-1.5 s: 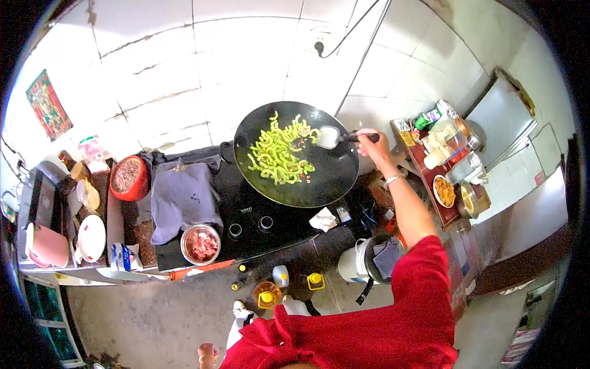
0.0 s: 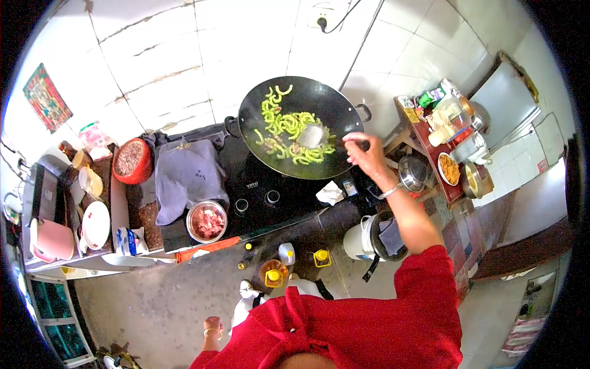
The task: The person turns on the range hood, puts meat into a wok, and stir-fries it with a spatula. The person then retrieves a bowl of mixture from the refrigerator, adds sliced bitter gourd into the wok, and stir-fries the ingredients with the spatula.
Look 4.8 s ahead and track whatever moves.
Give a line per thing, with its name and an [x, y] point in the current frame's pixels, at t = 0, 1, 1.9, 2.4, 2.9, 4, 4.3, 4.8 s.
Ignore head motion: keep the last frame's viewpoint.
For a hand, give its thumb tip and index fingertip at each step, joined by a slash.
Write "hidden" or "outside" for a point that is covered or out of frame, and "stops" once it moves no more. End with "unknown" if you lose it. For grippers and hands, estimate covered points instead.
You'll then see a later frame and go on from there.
metal spatula with wooden handle: [332, 139] [310, 131] [338, 131] [327, 127] [320, 96] [373, 147] [310, 125] [354, 133]
left hand: [221, 323]/[220, 323] [220, 322]/[220, 324] [223, 329]/[222, 329] [216, 317]/[217, 318] [229, 334]/[227, 333] [222, 317]/[222, 319] [224, 320]/[225, 322] [219, 319]/[220, 320]
right hand: [349, 142]/[347, 141] [334, 123]/[331, 126] [360, 123]/[358, 124] [342, 130]/[339, 127] [331, 108]/[329, 103] [389, 118]/[390, 124] [315, 123]/[316, 122] [372, 128]/[369, 129]

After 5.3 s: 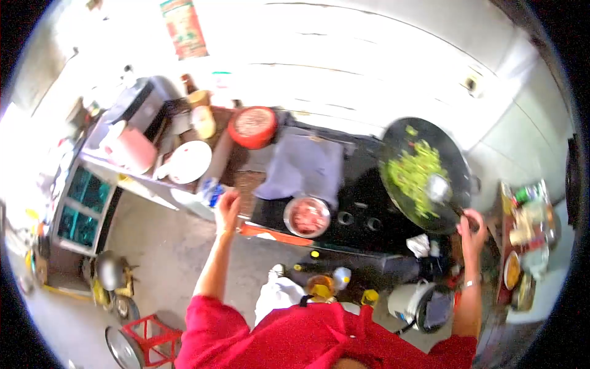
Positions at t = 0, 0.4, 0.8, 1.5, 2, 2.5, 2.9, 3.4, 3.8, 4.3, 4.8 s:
metal spatula with wooden handle: [452, 204] [404, 202] [402, 200] [424, 224] stops
clear plastic seasoning container: [203, 121] [198, 117] [205, 111] [306, 159] [347, 210] [342, 219] [325, 212] [340, 209] [363, 205] [355, 210] [345, 206]
small yellow plastic spoon: hidden [205, 114] [244, 133] [325, 176] [344, 212] [364, 211] [387, 197] [449, 177] [376, 206] [357, 218] [361, 209]
left hand: [238, 200]/[236, 196] [207, 129]/[204, 133] [211, 119]/[211, 123] [275, 163]/[282, 179] [311, 207]/[311, 222] [309, 216]/[310, 230] [290, 214]/[296, 221] [301, 211]/[306, 223] [326, 206]/[330, 216] [322, 209]/[329, 214] [310, 205]/[313, 218]
right hand: [463, 217]/[465, 213] [404, 243]/[399, 225] [414, 241]/[415, 219] [344, 173]/[348, 163] [368, 222]/[371, 218] [395, 222]/[392, 220] [430, 211]/[426, 210] [471, 185]/[470, 186] [412, 211]/[412, 209] [376, 219]/[376, 217] [393, 207]/[390, 207]

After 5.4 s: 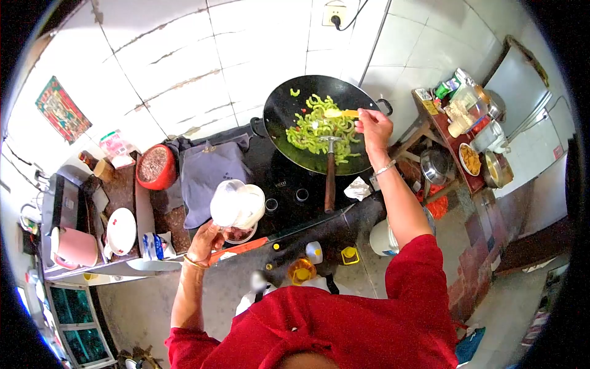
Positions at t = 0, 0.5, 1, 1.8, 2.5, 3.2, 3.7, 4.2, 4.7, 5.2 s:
metal spatula with wooden handle: [331, 171] [331, 171] [310, 172] [365, 144] [393, 127] [353, 127] [346, 117] [375, 123] [360, 126] [326, 95]
clear plastic seasoning container: [237, 206] [227, 197] [149, 182] [115, 183] stops
small yellow plastic spoon: [343, 113] [273, 184] [166, 166] hidden hidden hidden hidden hidden hidden hidden
left hand: [217, 221]/[227, 230] [221, 212]/[232, 214] [152, 195]/[164, 200] [119, 190]/[122, 192] [184, 279]/[176, 274] [211, 293]/[209, 292] [210, 299]/[209, 299] [222, 306]/[222, 306] [224, 306]/[224, 305] [228, 316]/[229, 317]
right hand: [359, 110]/[359, 112] [278, 169]/[278, 169] [328, 186]/[321, 175] [394, 117]/[396, 130] [406, 111]/[407, 117] [368, 121]/[366, 125] [350, 112]/[351, 115] [389, 120]/[386, 122] [373, 132]/[372, 130] [339, 113]/[337, 107]

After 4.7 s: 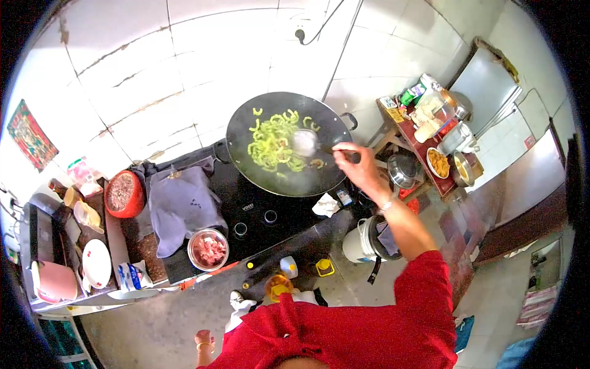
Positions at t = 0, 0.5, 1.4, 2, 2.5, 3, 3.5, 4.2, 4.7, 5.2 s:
metal spatula with wooden handle: [325, 149] [290, 119] [366, 148] [304, 141] [327, 136] [326, 124] [300, 151] [295, 149] [335, 158] [281, 193]
left hand: [208, 330]/[207, 329] [213, 340]/[214, 340] [214, 335]/[212, 331] [220, 336]/[219, 335] [216, 334]/[213, 332] [220, 339]/[218, 337] [218, 334]/[216, 330] [213, 335]/[210, 333] [200, 325]/[200, 324] [103, 293]/[107, 295]
right hand: [338, 153]/[337, 150] [303, 134]/[300, 129] [379, 122]/[380, 128] [319, 142]/[317, 141] [338, 143]/[338, 145] [339, 125]/[337, 123] [318, 147]/[316, 145] [301, 152]/[300, 148] [354, 161]/[351, 159] [301, 223]/[292, 214]

